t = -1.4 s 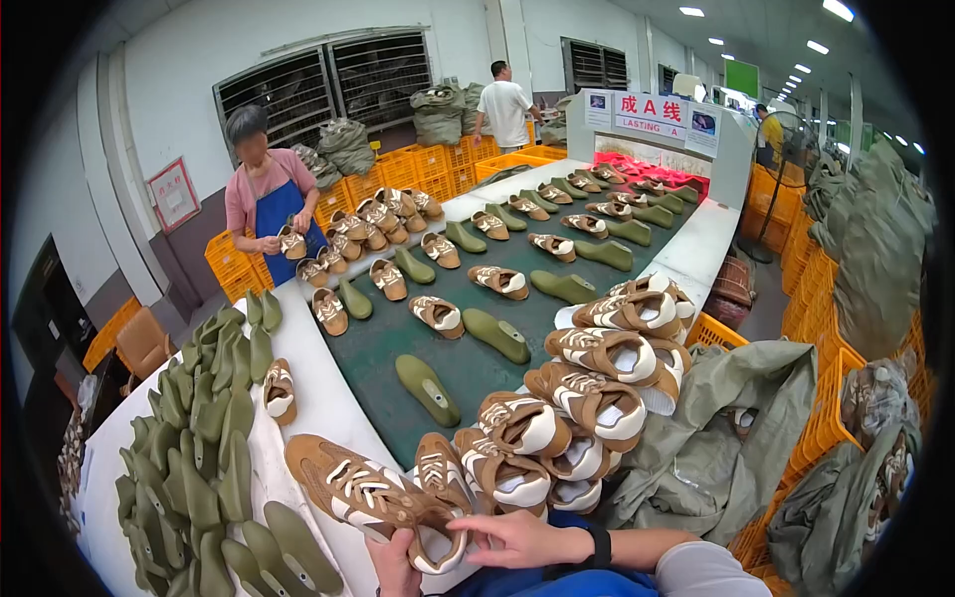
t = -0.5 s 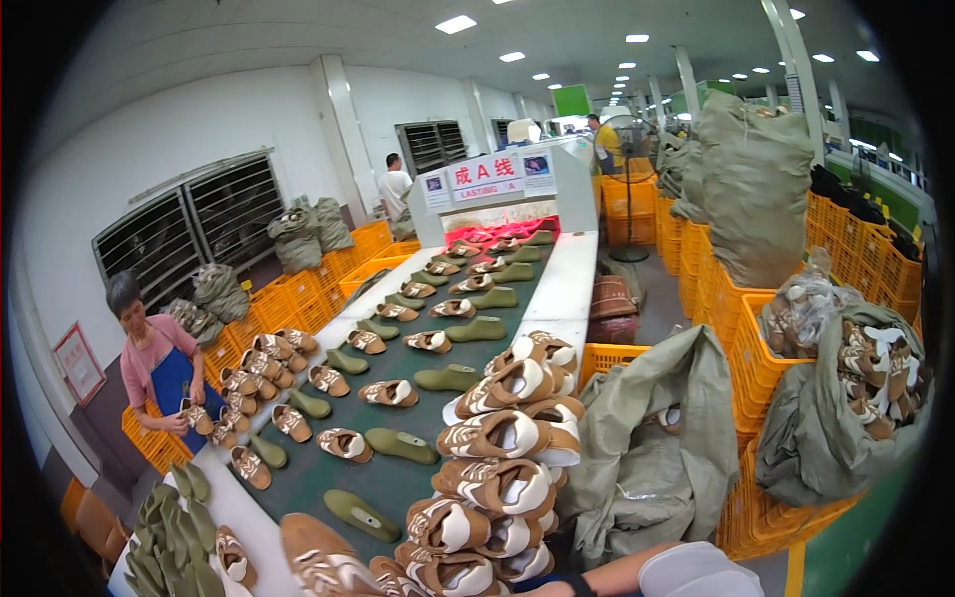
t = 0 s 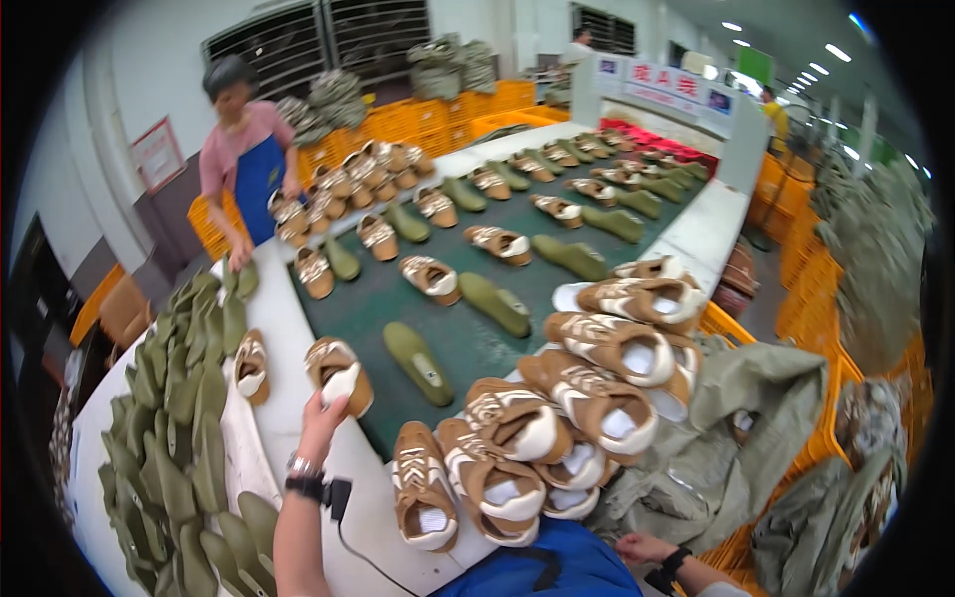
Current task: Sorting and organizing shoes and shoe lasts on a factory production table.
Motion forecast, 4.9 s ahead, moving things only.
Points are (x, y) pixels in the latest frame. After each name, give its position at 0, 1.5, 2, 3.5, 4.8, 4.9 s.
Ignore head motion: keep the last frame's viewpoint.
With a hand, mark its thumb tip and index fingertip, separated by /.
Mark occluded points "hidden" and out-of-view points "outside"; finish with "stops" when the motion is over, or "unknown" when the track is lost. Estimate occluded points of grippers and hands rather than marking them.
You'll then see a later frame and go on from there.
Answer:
brown and white sneaker: (339, 373) (365, 318) stops
green shoe last: (261, 525) (261, 525) (261, 525) (325, 486) (341, 473) (341, 473)
left hand: (343, 397)/(341, 388) outside outside (244, 559)/(221, 558) (302, 511)/(278, 508) (305, 510)/(281, 505)
right hand: (616, 547)/(617, 555) (595, 534)/(593, 541) (608, 552)/(607, 553) (607, 550)/(609, 554) (711, 447)/(703, 446) (719, 446)/(720, 437)

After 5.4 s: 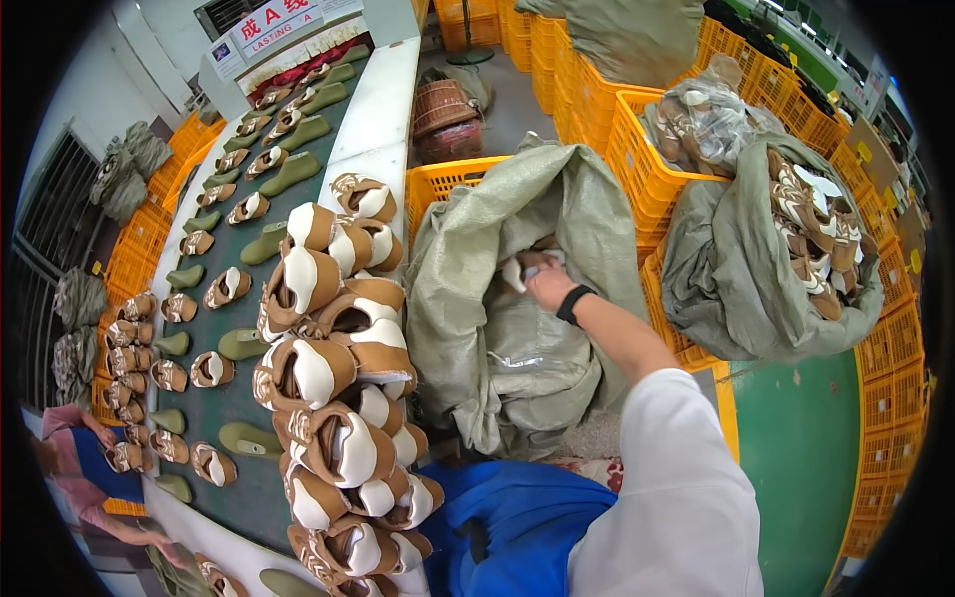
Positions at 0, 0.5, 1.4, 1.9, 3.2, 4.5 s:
brown and white sneaker: (530, 267) (456, 401) (205, 562) stops
brown and white sneaker: hidden hidden hidden (524, 258) (548, 247) outside
left hand: outside (451, 567)/(400, 521) outside/(227, 594) outside outside/(388, 581) outside
right hand: (538, 293)/(536, 290) (528, 463)/(519, 476) (521, 311)/(511, 297) (501, 275)/(503, 256) (637, 297)/(626, 244) outside

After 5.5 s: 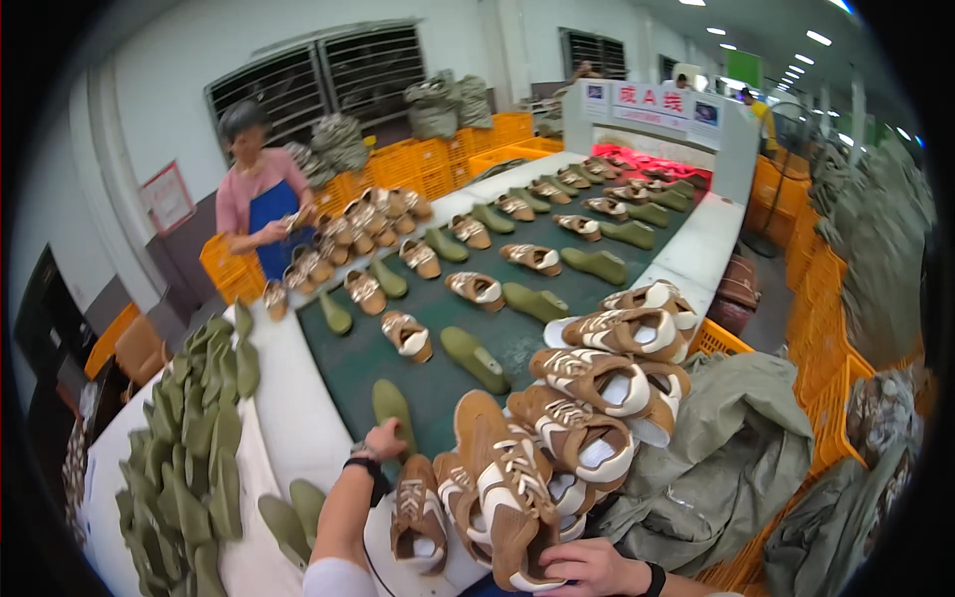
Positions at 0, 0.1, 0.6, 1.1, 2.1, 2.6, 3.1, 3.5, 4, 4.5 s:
brown and white sneaker: (504, 485) (487, 484) (431, 456) (332, 402) (343, 384) (367, 376) stops
green shoe last: (394, 415) (395, 414) (410, 409) (428, 403) stops
gray-green woven sack: (713, 455) (713, 455) (713, 455) (713, 455) (713, 455) (713, 455) (713, 433) (694, 450) (752, 427) (803, 411)
left hand: (406, 445)/(397, 426) (408, 452)/(397, 430) (445, 571)/(445, 534) (337, 447)/(326, 426) (344, 412)/(341, 389) (356, 482)/(367, 449) outside/(608, 567) (595, 576)/(605, 548) (611, 533)/(580, 488) (704, 387)/(712, 387)
right hand: (539, 594)/(549, 576) (524, 590)/(529, 569) (475, 553)/(470, 532) (662, 474)/(664, 466) (651, 523)/(663, 513) (701, 449)/(712, 442) (723, 398)/(720, 397) (684, 420)/(684, 421) (778, 342)/(776, 323) (854, 185)/(850, 167)

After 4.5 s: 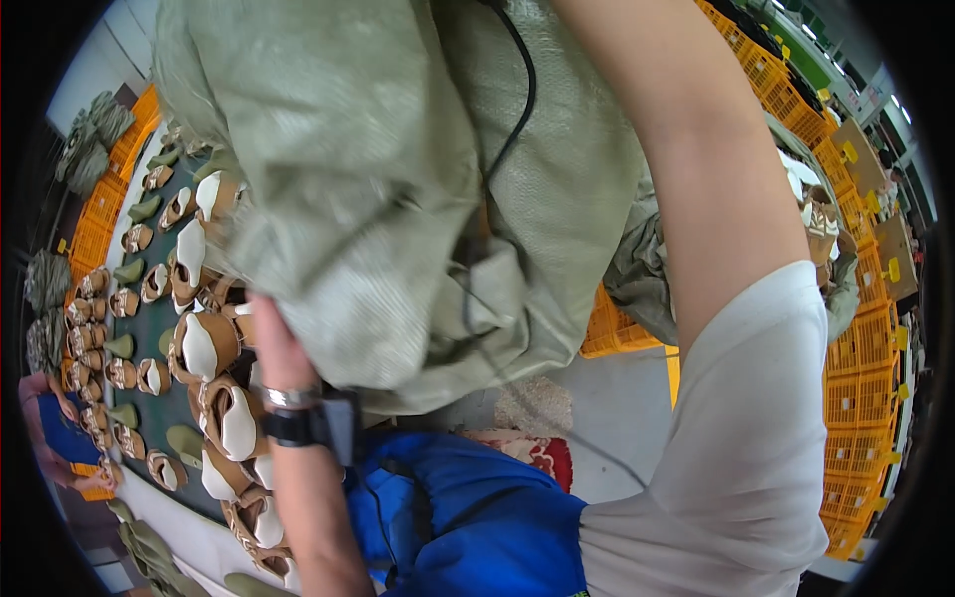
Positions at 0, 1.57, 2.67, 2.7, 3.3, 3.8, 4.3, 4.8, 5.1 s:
brown and white sneaker: hidden (432, 239) (204, 594) outside (155, 573) stops
gray-green woven sack: (410, 194) (428, 239) (416, 260) stops
left hand: (275, 264)/(303, 243) (424, 367)/(394, 333) outside outside (233, 576)/(217, 566) (289, 593)/outside (275, 596)/outside outside unknown

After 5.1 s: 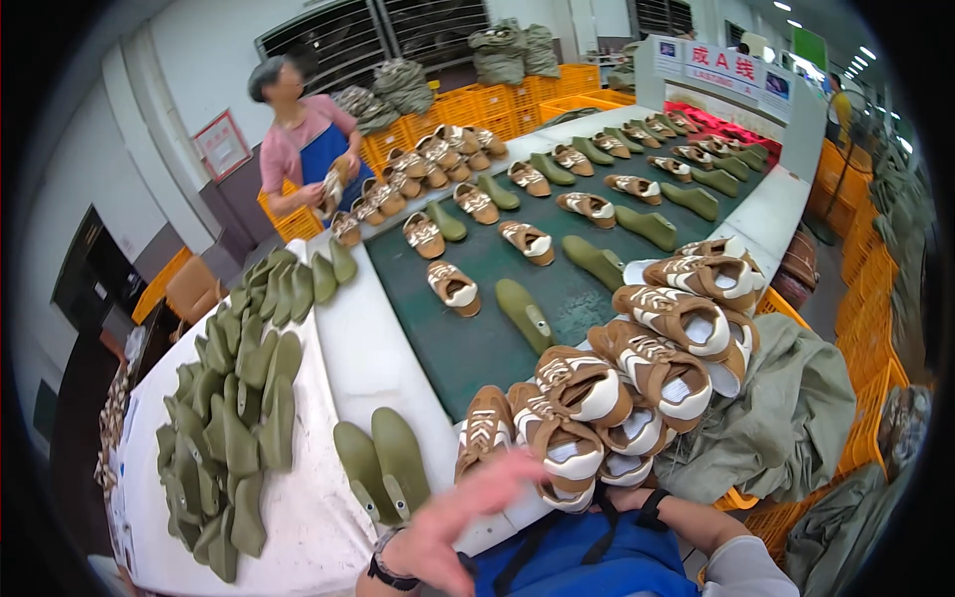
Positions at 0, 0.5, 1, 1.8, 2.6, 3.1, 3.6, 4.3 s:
brown and white sneaker: (483, 436) (483, 436) (483, 436) (483, 436) (483, 436) (477, 448) (426, 434) (435, 453)
green shoe last: (400, 461) (400, 461) (400, 461) (400, 467) (445, 360) (463, 349) stops

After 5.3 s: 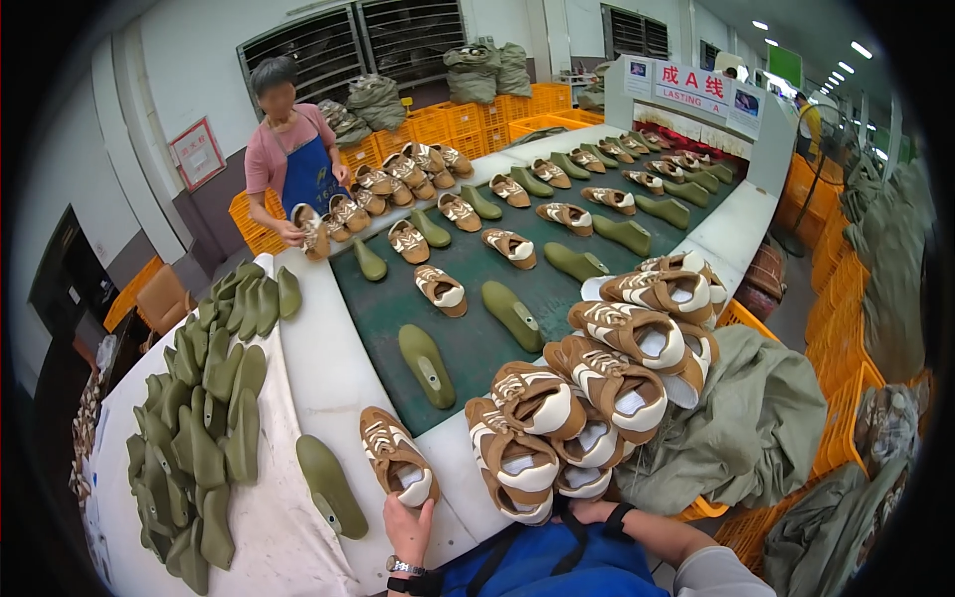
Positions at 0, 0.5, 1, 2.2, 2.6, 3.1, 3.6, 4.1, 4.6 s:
brown and white sneaker: (397, 455) (398, 455) hidden (389, 351) (376, 326) stops
green shoe last: (331, 485) (331, 485) (331, 485) (331, 485) (332, 484) (333, 483) (334, 483) (388, 474) (386, 471)
right hand: (552, 525)/(567, 516) (555, 522)/(568, 513) (558, 521)/(571, 514) (571, 525)/(564, 511) (547, 513)/(543, 504) (576, 553)/(575, 549) (370, 553)/(356, 543) (401, 511)/(386, 507) (400, 510)/(388, 507)

